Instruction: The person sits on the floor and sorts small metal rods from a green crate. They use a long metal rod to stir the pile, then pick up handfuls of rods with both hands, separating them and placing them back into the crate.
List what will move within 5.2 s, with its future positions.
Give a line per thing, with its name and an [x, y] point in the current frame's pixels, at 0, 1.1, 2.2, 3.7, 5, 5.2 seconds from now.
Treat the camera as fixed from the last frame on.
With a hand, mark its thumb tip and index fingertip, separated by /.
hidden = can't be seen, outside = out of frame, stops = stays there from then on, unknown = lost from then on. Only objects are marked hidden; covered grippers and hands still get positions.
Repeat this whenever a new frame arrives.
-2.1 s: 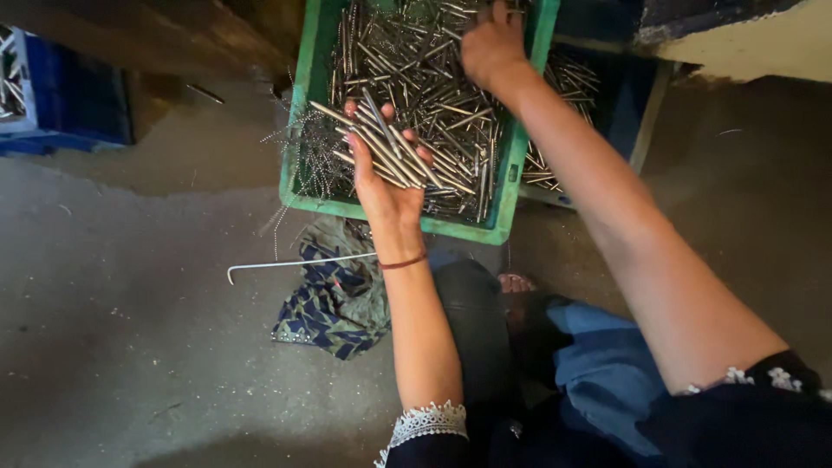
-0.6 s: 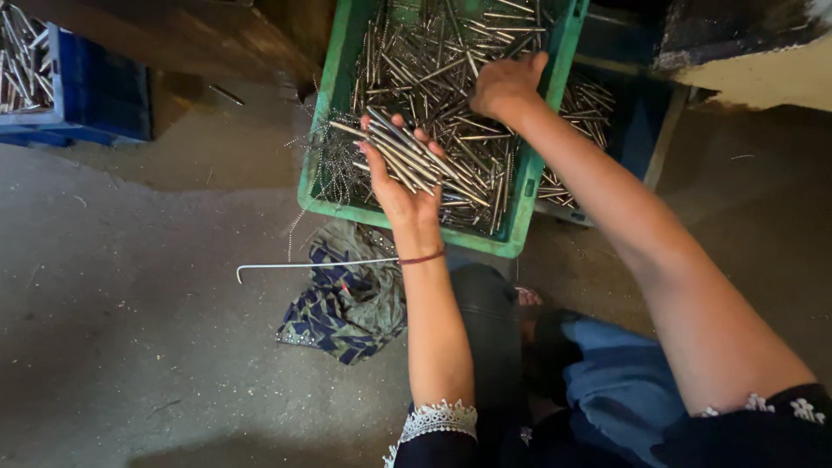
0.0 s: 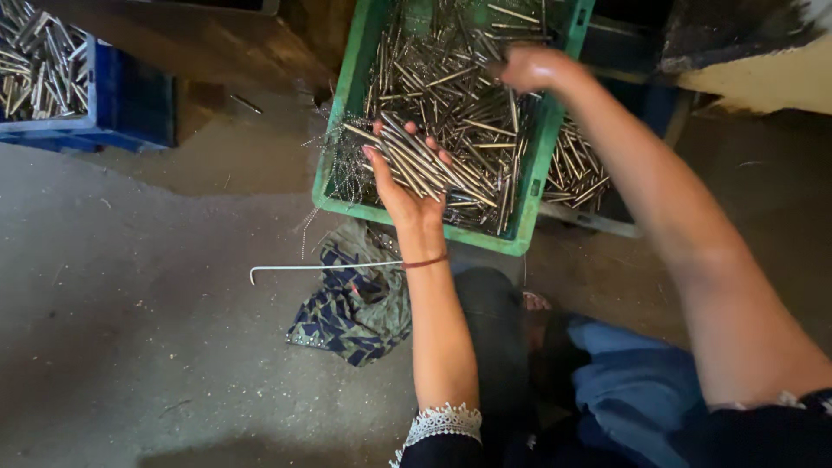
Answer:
bunch of metal rods: [413, 159] [401, 138] [454, 171] [413, 171] [423, 166] [427, 165]
left hand: [365, 150]/[377, 123] [368, 150]/[389, 123] [448, 150]/[440, 127] [391, 153]/[409, 136] [414, 147]/[425, 135] [415, 144]/[424, 132]
right hand: [486, 72]/[505, 80] [403, 144]/[420, 132] [514, 78]/[512, 69] [487, 122]/[481, 98] [483, 72]/[480, 77] [492, 127]/[483, 115]

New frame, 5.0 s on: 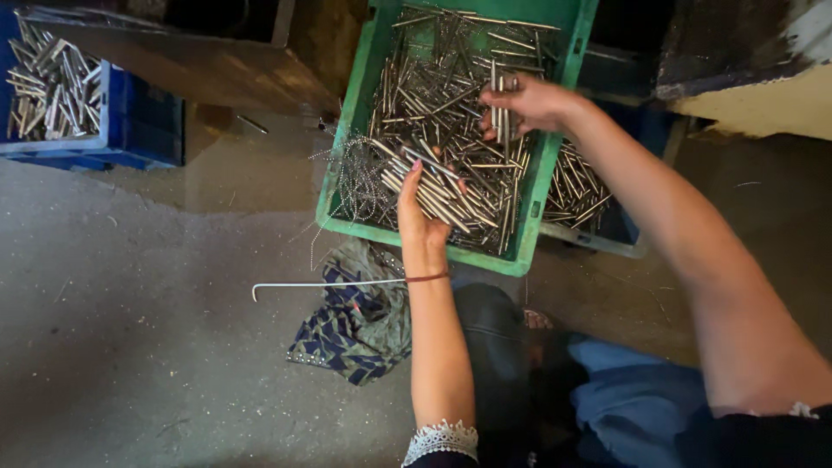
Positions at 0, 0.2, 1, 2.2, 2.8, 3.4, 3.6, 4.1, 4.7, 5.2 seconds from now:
bunch of metal rods: [425, 185] [429, 183] [433, 187] [422, 185] [434, 184] [412, 182] [408, 184] [437, 177] [528, 161] [609, 159]
left hand: [416, 166]/[427, 154] [417, 163]/[426, 151] [404, 163]/[420, 151] [412, 178]/[401, 155] [406, 167]/[414, 152] [393, 181]/[412, 163] [390, 181]/[407, 165] [414, 170]/[432, 157] [559, 153]/[512, 131] [684, 183]/[632, 145]
right hand: [483, 94]/[481, 98] [492, 146]/[484, 135] [423, 179]/[425, 169] [469, 110]/[472, 114] [442, 139]/[447, 144] [443, 114]/[441, 110] [458, 119]/[455, 108] [508, 91]/[491, 108] [567, 151]/[558, 139] [637, 159]/[611, 148]

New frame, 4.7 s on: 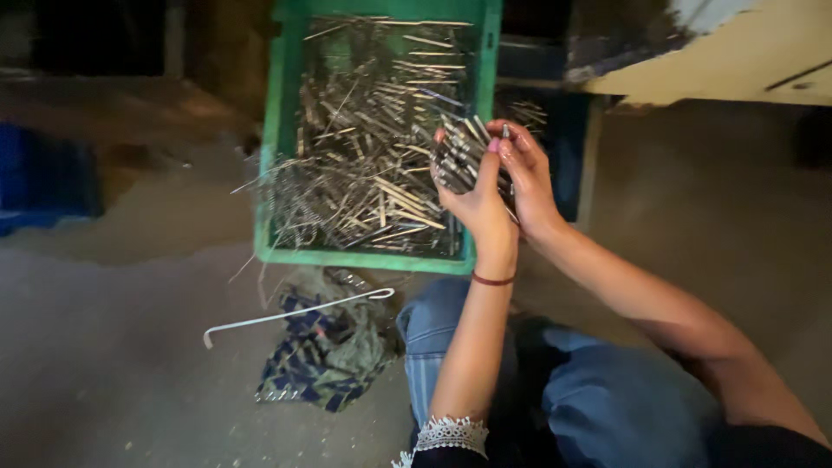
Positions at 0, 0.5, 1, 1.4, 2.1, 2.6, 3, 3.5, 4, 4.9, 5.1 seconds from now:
bunch of metal rods: [468, 156] [543, 141] hidden hidden hidden hidden hidden hidden hidden hidden hidden
bunch of metal rods: hidden hidden hidden hidden hidden [359, 160] [377, 161] [352, 160] [356, 162] [354, 154] [347, 161]
left hand: [494, 145]/[447, 129] [612, 154]/[561, 125] [488, 143]/[480, 124] [393, 144]/[385, 134] [337, 155]/[336, 137] [335, 139]/[352, 147] [344, 139]/[373, 140] [320, 137]/[349, 151] [324, 139]/[352, 150] [346, 129]/[367, 147] [332, 134]/[355, 152]
right hand: [502, 141]/[492, 129] [568, 138]/[544, 130] [478, 140]/[468, 150] [486, 102]/[483, 93] [454, 124]/[440, 113] [413, 178]/[432, 169] [389, 104]/[397, 103] [407, 184]/[419, 182] [430, 165]/[442, 161] [423, 210]/[441, 192] [418, 214]/[437, 195]

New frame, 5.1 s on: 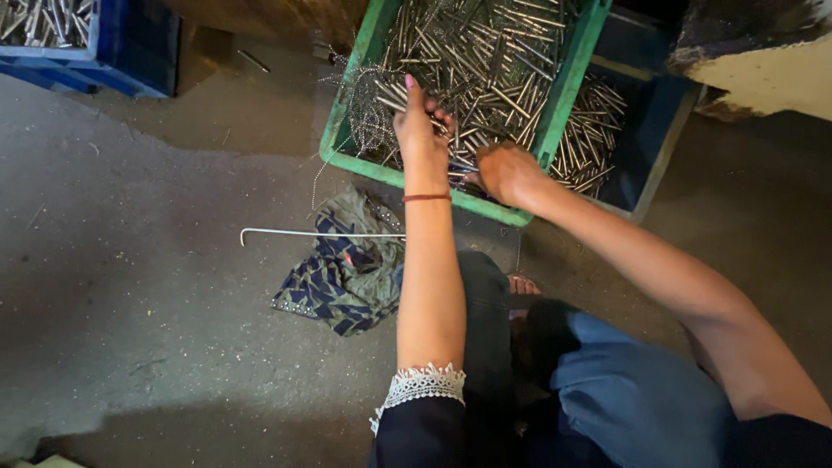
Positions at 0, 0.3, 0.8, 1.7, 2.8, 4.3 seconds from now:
bunch of metal rods: [412, 105] [411, 106] [417, 105] [413, 108] [411, 108] [440, 90]
left hand: [406, 74]/[423, 99] [403, 77]/[420, 94] [415, 74]/[431, 86] [407, 79]/[422, 89] [415, 74]/[426, 98] [461, 82]/[457, 93]
right hand: [464, 179]/[488, 167] [486, 165]/[499, 168] [459, 110]/[472, 112] [474, 176]/[480, 176] [469, 121]/[505, 129] [481, 177]/[498, 172]

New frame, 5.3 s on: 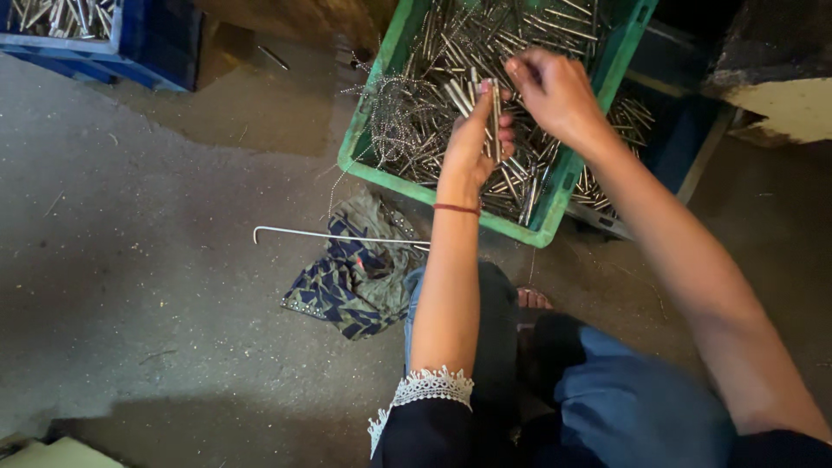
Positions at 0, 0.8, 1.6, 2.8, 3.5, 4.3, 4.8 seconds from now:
bunch of metal rods: [480, 112] [512, 134] [475, 128] [479, 128] [472, 130] [469, 123] [485, 131]
left hand: [485, 86]/[507, 98] [530, 130]/[526, 134] [499, 104]/[497, 112] [484, 100]/[487, 100] [479, 103]/[478, 105] [465, 89]/[469, 91] [473, 79]/[487, 81]
right hand: [520, 63]/[525, 64] [535, 57]/[471, 107] [552, 91]/[563, 84] [555, 83]/[555, 87] [504, 85]/[525, 79] [524, 15]/[520, 3] [488, 83]/[485, 69]

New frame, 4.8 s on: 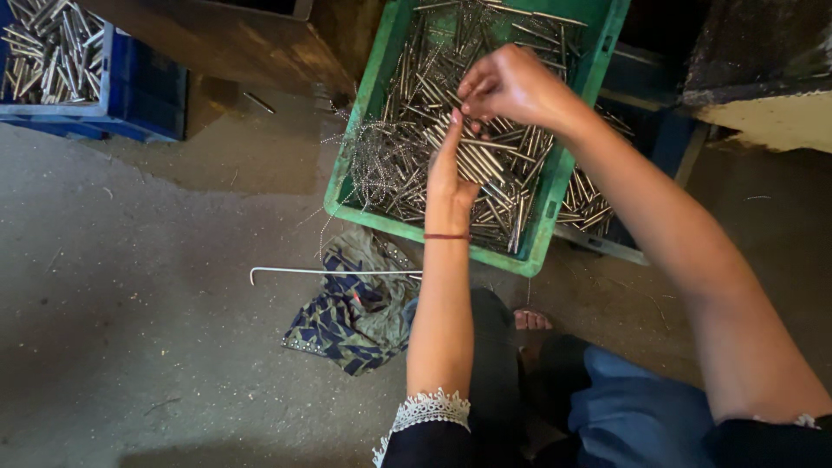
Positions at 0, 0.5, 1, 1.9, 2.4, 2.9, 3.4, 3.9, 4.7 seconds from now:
bunch of metal rods: [471, 156] [446, 133] [467, 143] [458, 152] [426, 138] [442, 157] [444, 161] [452, 166] [453, 165]
left hand: [453, 108]/[467, 108] [479, 122]/[462, 129] [498, 138]/[470, 128] [435, 129]/[451, 115] [454, 124]/[441, 121] [426, 136]/[431, 124] [439, 133]/[441, 122] [450, 138]/[446, 131] [437, 134]/[440, 132]
right hand: [468, 110]/[464, 97] [563, 48]/[561, 34] [530, 55]/[535, 39] [490, 90]/[497, 90] [527, 80]/[530, 79] [484, 74]/[489, 79] [513, 78]/[524, 79] [494, 56]/[505, 54] [481, 82]/[506, 76]

